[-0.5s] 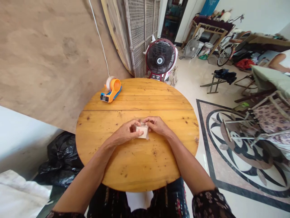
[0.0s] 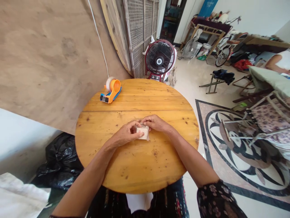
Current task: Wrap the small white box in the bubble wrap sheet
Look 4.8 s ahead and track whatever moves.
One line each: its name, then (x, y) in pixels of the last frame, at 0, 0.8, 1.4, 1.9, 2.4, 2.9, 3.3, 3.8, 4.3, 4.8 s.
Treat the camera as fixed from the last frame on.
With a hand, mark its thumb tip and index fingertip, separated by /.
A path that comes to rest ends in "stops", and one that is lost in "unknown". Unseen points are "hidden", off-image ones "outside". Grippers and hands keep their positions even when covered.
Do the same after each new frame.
left hand: (143, 134)/(140, 130) (143, 134)/(141, 129) (143, 132)/(141, 128) (143, 132)/(142, 129) (143, 132)/(141, 128) (143, 132)/(141, 128) (143, 132)/(141, 128) (143, 131)/(140, 127) (142, 130)/(139, 118) (141, 128)/(142, 124)
right hand: (143, 124)/(141, 127) (145, 124)/(140, 126) (148, 121)/(145, 120) (143, 122)/(141, 118) (143, 119)/(142, 116) (142, 120)/(141, 119) (143, 118)/(143, 121) (142, 119)/(143, 121) (143, 122)/(142, 124) (142, 124)/(138, 126)

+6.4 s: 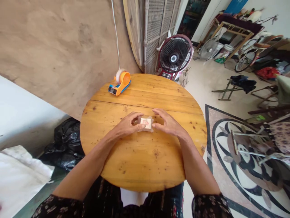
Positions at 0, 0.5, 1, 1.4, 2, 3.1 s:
left hand: (145, 125)/(144, 115) (145, 129)/(147, 117) (146, 130)/(148, 120) (144, 130)/(148, 118) (145, 133)/(147, 115) (138, 122)/(140, 113)
right hand: (152, 125)/(151, 111) (148, 130)/(147, 112) (148, 130)/(145, 117) (148, 130)/(146, 116) (148, 133)/(146, 114) (150, 133)/(150, 112)

